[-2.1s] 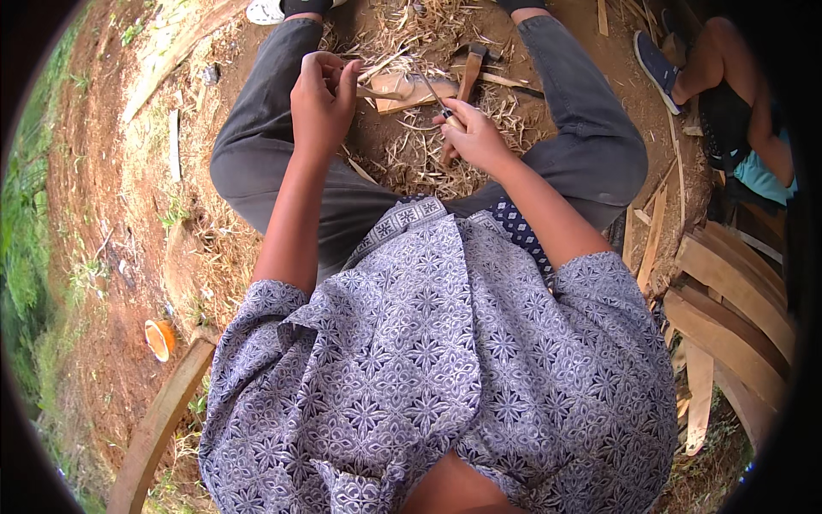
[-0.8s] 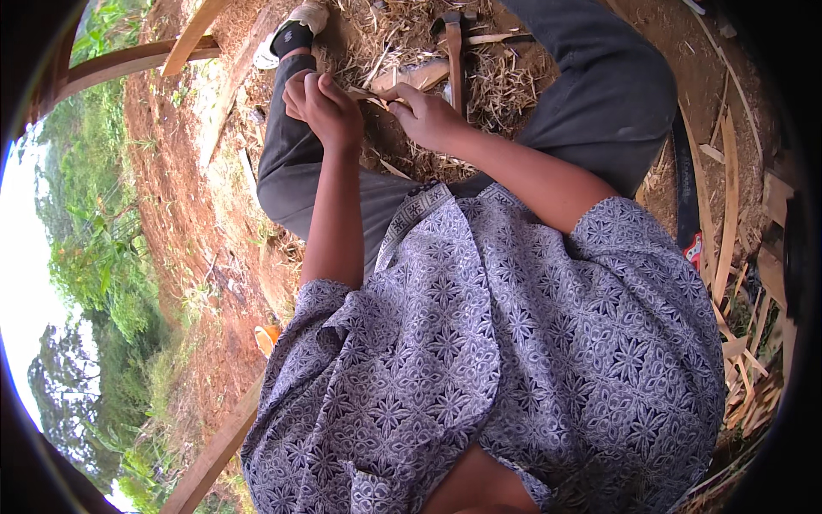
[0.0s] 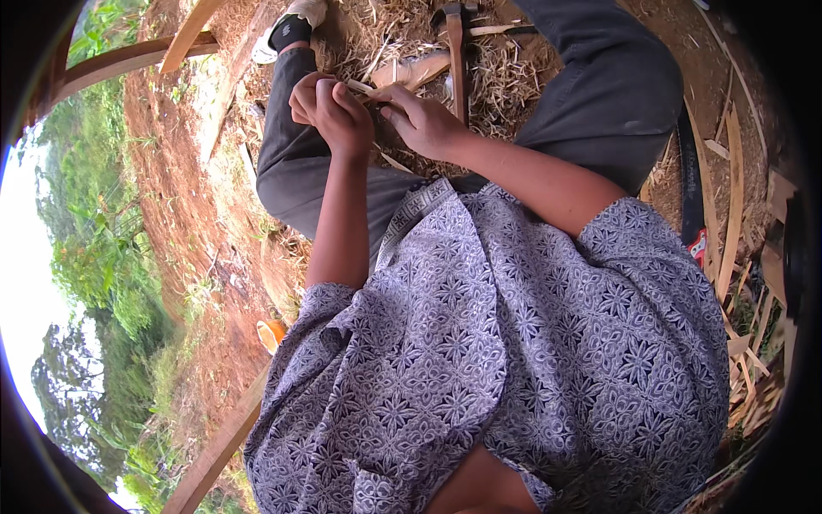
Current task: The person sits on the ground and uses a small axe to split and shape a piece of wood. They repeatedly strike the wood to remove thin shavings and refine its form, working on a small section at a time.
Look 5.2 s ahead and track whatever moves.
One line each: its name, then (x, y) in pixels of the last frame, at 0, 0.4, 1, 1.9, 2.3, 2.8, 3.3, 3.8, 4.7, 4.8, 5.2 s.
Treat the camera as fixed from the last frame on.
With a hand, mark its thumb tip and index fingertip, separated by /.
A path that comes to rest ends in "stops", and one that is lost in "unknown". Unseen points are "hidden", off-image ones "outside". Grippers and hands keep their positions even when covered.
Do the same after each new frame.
small knife with wooden handle: (375, 98) (385, 96) (384, 96) (458, 90) (475, 83) (465, 79) (458, 68) (441, 67) (409, 82) (410, 80) (409, 75)
thin wooden stick: (360, 90) (365, 96) (367, 102) (418, 106) (419, 101) (419, 101) (404, 90) (395, 58) (403, 49) (398, 44) (400, 34)
small axe with wooden handle: (459, 59) (459, 59) (459, 59) (459, 59) (459, 59) (459, 59) (459, 59) (459, 59) (473, 54) (483, 48) (463, 27)
left hand: (341, 80)/(342, 84) (335, 83)/(336, 87) (348, 91)/(347, 98) (468, 139)/(463, 128) (497, 143)/(476, 136) (500, 136)/(480, 135) (468, 108)/(449, 117) (363, 75)/(352, 77) (409, 100)/(407, 101) (404, 96)/(403, 99) (413, 87)/(402, 94)
right hand: (394, 106)/(390, 95) (396, 102)/(395, 90) (399, 109)/(394, 96) (465, 97)/(459, 90) (477, 84)/(490, 78) (468, 82)/(483, 71) (456, 68)/(476, 61) (448, 76)/(444, 56) (471, 74)/(497, 58) (487, 67)/(507, 51) (482, 47)/(489, 58)

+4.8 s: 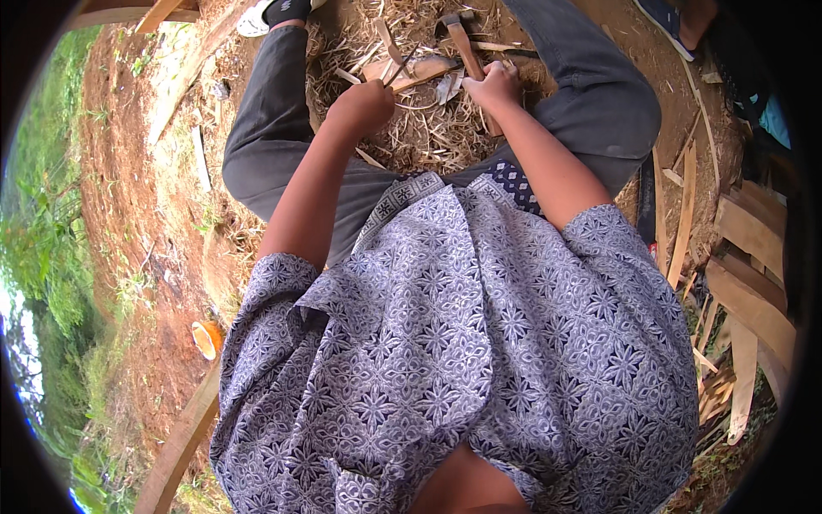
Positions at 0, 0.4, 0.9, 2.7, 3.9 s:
small knife with wooden handle: (392, 81) (392, 76) (391, 80) (477, 97) (455, 92)
thin wooden stick: (389, 44) (394, 35) (389, 44) (343, 48) (390, 82)
small axe with wooden handle: (471, 63) (474, 41) (448, 55) (472, 65) (472, 65)
left hand: (384, 96)/(381, 100) (395, 88)/(380, 94) (380, 99)/(376, 97) (357, 78)/(349, 75) (385, 99)/(385, 93)
right hand: (467, 80)/(488, 69) (479, 62)/(480, 74) (457, 93)/(458, 97) (475, 90)/(463, 104) (450, 99)/(455, 93)

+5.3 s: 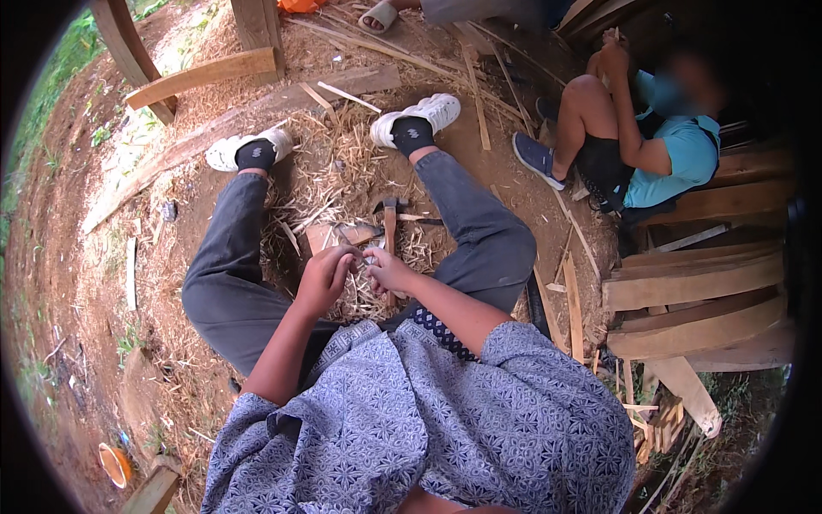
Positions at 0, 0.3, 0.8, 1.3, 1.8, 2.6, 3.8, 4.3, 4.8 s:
small knife with wooden handle: (367, 260) (372, 259) (367, 250) (385, 228) (389, 249) (365, 246) (362, 250) (395, 262) (348, 258)
thin wooden stick: (345, 244) (343, 257) (351, 267) (306, 263) (343, 258) (345, 262) (333, 252) (291, 240) (337, 262)
left hand: (352, 257)/(356, 255) (388, 294)/(374, 290) (402, 304)/(384, 305) (357, 275)/(350, 271) (385, 296)/(379, 286) (388, 293)/(374, 289) (370, 282)/(363, 279) (283, 248)/(300, 273) (344, 283)/(340, 299)
right hand: (366, 269)/(362, 256) (379, 264)/(370, 254) (375, 252)/(378, 249) (387, 228)/(386, 226) (393, 252)/(396, 253) (363, 245)/(371, 243) (367, 251)/(377, 248) (382, 258)/(385, 261) (346, 259)/(356, 259)

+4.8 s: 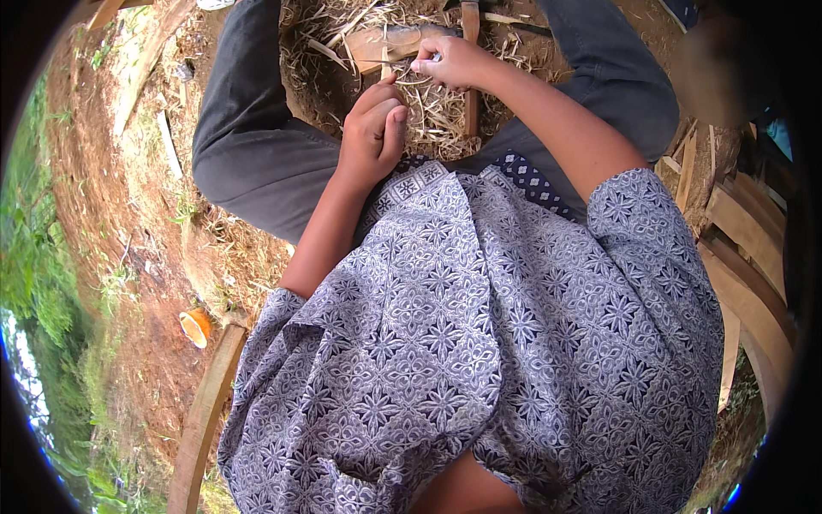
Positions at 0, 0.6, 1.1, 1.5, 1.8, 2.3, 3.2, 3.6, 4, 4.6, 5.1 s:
small knife with wooden handle: (411, 66) (413, 53) (419, 61) (425, 61) (424, 55) (415, 47) (427, 55) (434, 58) (441, 61) stops
left hand: (398, 99)/(395, 120) (390, 98)/(394, 122) (411, 105)/(403, 124) (436, 114)/(423, 128) (450, 113)/(439, 123) (444, 98)/(430, 116) (453, 108)/(435, 123) (456, 115)/(440, 128) (463, 116)/(449, 130) (464, 110)/(452, 122) (457, 109)/(440, 107)
right hand: (409, 67)/(422, 67) (410, 52)/(424, 58) (422, 61)/(442, 61) (429, 61)/(451, 58) (430, 54)/(452, 51) (418, 51)/(438, 48) (432, 56)/(454, 54) (417, 47)/(434, 53) (446, 60)/(464, 59) (427, 48)/(441, 48) (443, 59)/(458, 62)

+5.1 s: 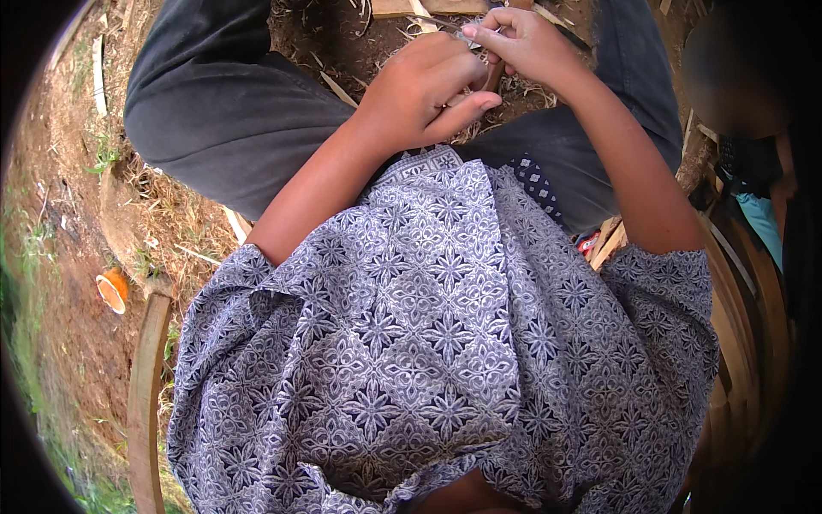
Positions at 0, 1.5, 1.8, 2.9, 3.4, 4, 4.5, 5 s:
small knife with wooden handle: (460, 28) hidden hidden (477, 63) (450, 32) (460, 13) (461, 11) (459, 17)
thin wooden stick: (426, 23) (428, 32) (428, 33) (356, 18) (421, 29) (436, 17) stops
left hand: (491, 98)/(469, 87) (484, 101)/(462, 104) (483, 105)/(462, 105) (330, 24)/(337, 20) (462, 90)/(472, 5) unknown
right hand: (465, 28)/(476, 35) (427, 4)/(432, 6) (430, 7)/(437, 12) (454, 68)/(452, 53) (423, 25)/(423, 23) (436, 10)/(434, 5) (435, 10)/(433, 4) (435, 15)/(430, 13)

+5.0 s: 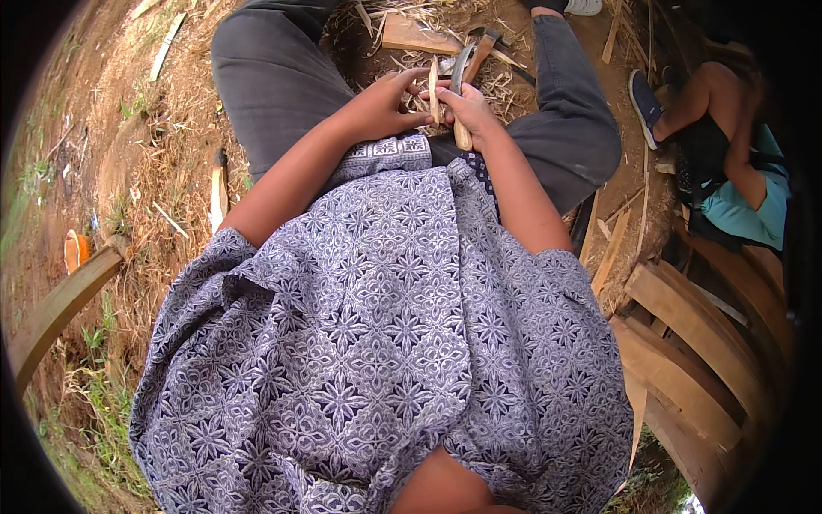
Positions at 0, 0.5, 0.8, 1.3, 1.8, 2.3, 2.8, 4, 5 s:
small knife with wooden handle: (456, 93) (452, 87) (446, 86) (442, 67) (424, 29) (425, 38) (418, 35) (444, 17) (432, 40)
thin wooden stick: (434, 91) (430, 76) (404, 57) (395, 16) (396, 14) (406, 18) (400, 19) stops
left hand: (429, 118)/(431, 67) (428, 117)/(434, 97) (410, 69)/(412, 58) (383, 6)/(385, 5) (374, 5)/(376, 3) (381, 13)/(383, 8) (379, 13)/(379, 8) (376, 9)/(381, 11) (382, 10)/(387, 9)
right hand: (437, 88)/(433, 87) (434, 82)/(432, 85) (437, 85)/(430, 86) (443, 81)/(444, 76) (424, 50)/(431, 22) (420, 61)/(425, 41) (420, 55)/(424, 40) (445, 41)/(450, 33) (431, 55)/(438, 46)

